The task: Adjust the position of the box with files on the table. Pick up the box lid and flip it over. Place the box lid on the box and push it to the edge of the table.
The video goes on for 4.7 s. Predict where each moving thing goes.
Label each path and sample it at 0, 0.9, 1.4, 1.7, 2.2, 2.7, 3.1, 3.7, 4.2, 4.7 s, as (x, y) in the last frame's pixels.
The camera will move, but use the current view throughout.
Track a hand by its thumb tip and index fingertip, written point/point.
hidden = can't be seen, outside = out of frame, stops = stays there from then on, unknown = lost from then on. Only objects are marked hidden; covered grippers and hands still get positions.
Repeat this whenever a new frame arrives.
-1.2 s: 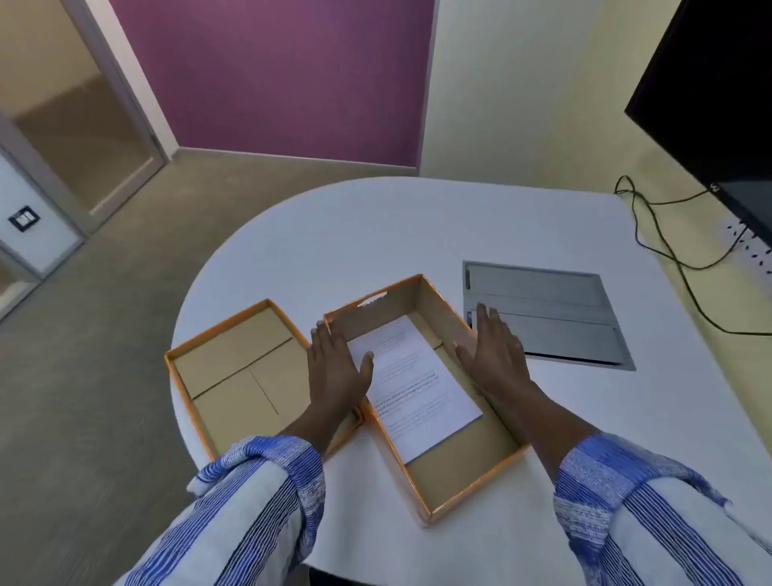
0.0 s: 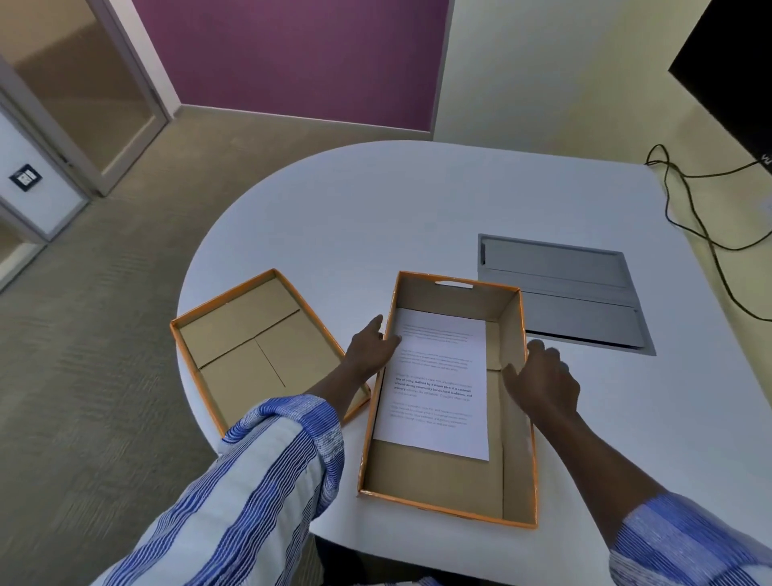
orange and white cardboard box with papers: (450, 399) (443, 345) stops
orange box lid: (268, 360) (268, 360) (258, 371) (257, 365) (250, 326) (269, 310) (290, 330) (364, 347) (443, 358) (467, 388)
left hand: (397, 334)/(379, 314) (238, 370)/(211, 364) (207, 411)/(205, 406) (212, 391)/(200, 391) (185, 306)/(217, 322) (220, 288)/(250, 300) (239, 322)/(215, 338) (299, 333)/(291, 353) (373, 332)/(346, 347) (417, 347)/(381, 346)
right hand: (509, 368)/(530, 358) (312, 357)/(328, 317) (312, 386)/(334, 351) (303, 382)/(325, 349) (208, 331)/(227, 329) (258, 302)/(268, 298) (291, 292)/(298, 287) (401, 307)/(398, 308) (503, 326)/(497, 333) (518, 375)/(531, 376)

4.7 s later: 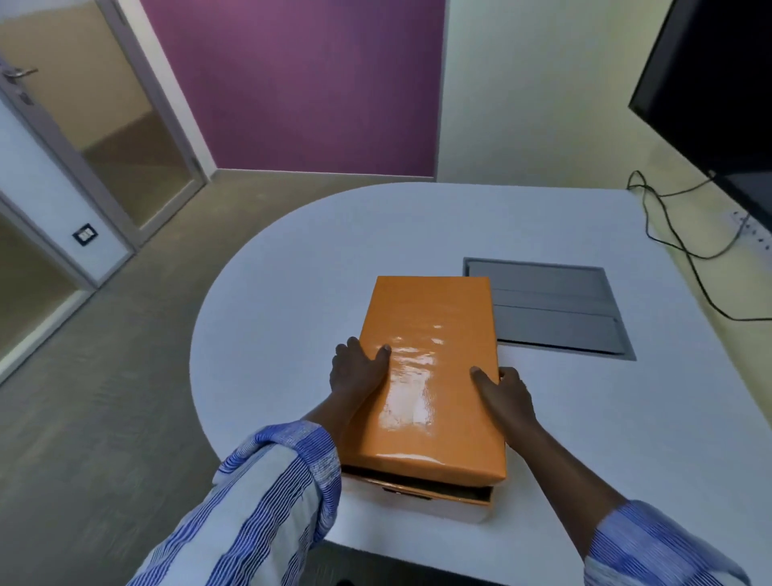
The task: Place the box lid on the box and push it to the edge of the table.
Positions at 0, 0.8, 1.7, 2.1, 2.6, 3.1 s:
orange and white cardboard box with papers: (422, 491) (422, 491) (368, 419) (439, 415) (674, 427) outside
orange box lid: (427, 377) (421, 384) (421, 389) (457, 385) (620, 409) (738, 455)
left hand: (387, 345)/(358, 348) (389, 382)/(351, 354) (367, 374)/(347, 381) (410, 366)/(403, 382) (569, 394)/(544, 403) (678, 433)/(639, 424)
right hand: (474, 365)/(493, 370) (461, 402)/(494, 406) (466, 399)/(496, 404) (513, 383)/(533, 399) (702, 416)/(726, 433) (771, 459)/outside

